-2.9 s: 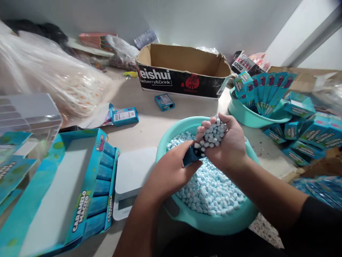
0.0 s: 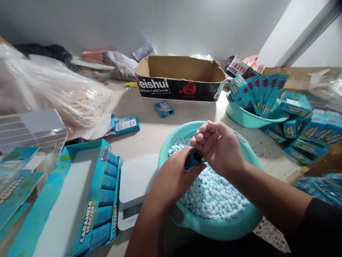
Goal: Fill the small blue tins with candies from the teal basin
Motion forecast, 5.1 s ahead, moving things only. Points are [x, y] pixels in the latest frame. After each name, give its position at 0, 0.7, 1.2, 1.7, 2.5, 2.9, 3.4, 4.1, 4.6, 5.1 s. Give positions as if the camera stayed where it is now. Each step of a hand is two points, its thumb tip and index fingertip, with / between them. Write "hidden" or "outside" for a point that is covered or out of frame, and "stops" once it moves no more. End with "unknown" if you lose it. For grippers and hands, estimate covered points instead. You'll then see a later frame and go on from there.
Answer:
small blue candy tin: [194, 159] [196, 161] [192, 156] [189, 151] [189, 152] [187, 155] [188, 156] [184, 149] [186, 156] [188, 155]
left hand: [204, 165]/[203, 156] [209, 177]/[202, 155] unknown

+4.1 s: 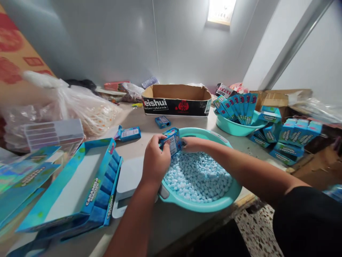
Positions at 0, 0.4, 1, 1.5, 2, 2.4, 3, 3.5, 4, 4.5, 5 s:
small blue candy tin: [172, 142] [174, 148] [176, 148] [176, 147] [174, 149] stops
left hand: [168, 140]/[167, 138] [172, 144]/[172, 140] [175, 146]/[162, 129] [176, 147]/[166, 130] [179, 147]/[171, 142] [179, 147]/[169, 140] [178, 147]/[171, 142] stops

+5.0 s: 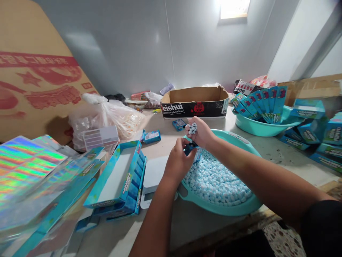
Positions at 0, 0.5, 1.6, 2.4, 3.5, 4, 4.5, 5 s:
small blue candy tin: [191, 150] [191, 150] [191, 151] [192, 150] [210, 152] [210, 152] [210, 152] [192, 145]
right hand: [188, 120]/[192, 124] [188, 120]/[192, 124] [188, 119]/[193, 126] [188, 119]/[191, 125] [181, 122]/[184, 129] [190, 116]/[193, 121] [180, 122]/[186, 128] [186, 110]/[187, 122]

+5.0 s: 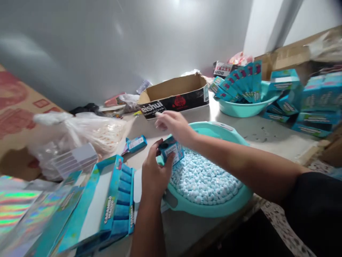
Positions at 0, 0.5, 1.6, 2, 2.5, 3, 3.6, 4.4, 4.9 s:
small blue candy tin: [172, 151] [143, 170] [137, 181] [137, 181] [144, 175] [63, 160] [80, 156] [89, 193] [92, 192]
left hand: [172, 154]/[162, 141] [145, 171]/[137, 159] [113, 175]/[112, 168] [120, 172]/[121, 166] [145, 175]/[139, 158] [66, 165]/[59, 131] [77, 157]/[77, 135] [93, 181]/[90, 169] [92, 203]/[87, 162]

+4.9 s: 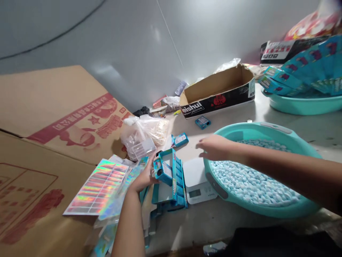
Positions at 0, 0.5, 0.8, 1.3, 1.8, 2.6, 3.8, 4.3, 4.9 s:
small blue candy tin: [163, 171] [157, 163] [160, 155] stops
small blue candy tin: [181, 141] [181, 141] [181, 141] [181, 141] [179, 138] [210, 143] [207, 146] [210, 143] [223, 142]
left hand: [166, 178]/[156, 151] [163, 176]/[166, 160] [162, 179]/[162, 161] [160, 181]/[159, 165] [158, 179]/[156, 168] [217, 137]/[212, 137] [205, 145]/[193, 141] [205, 143]/[203, 141] [218, 148]/[205, 140]
right hand: [201, 159]/[199, 151] [161, 174]/[155, 162] [166, 155]/[161, 151] [165, 137]/[162, 129] [180, 142]/[177, 134] [232, 189]/[219, 165] [224, 181]/[217, 161] [230, 176]/[218, 156] [220, 146]/[221, 145]

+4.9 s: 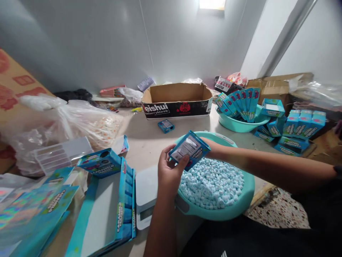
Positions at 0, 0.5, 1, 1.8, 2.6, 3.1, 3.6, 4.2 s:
small blue candy tin: [189, 151] [188, 156] [176, 153] [179, 155] [183, 155] [182, 156] [192, 158] [196, 161]
handful of blue-white candies: hidden hidden hidden hidden hidden [195, 167] [204, 142] [204, 144]
left hand: [188, 157]/[173, 147] [197, 167]/[180, 141] [188, 154]/[178, 152] [190, 156]/[178, 152] [190, 158]/[182, 153] [189, 157]/[181, 150] [196, 163]/[189, 154] [199, 168]/[194, 158]
right hand: [187, 154]/[186, 154] [183, 127]/[172, 135] [191, 156]/[189, 154] [193, 168]/[194, 169] [185, 165]/[185, 178] [188, 155]/[187, 160] [202, 132]/[202, 134] [203, 131]/[202, 135]

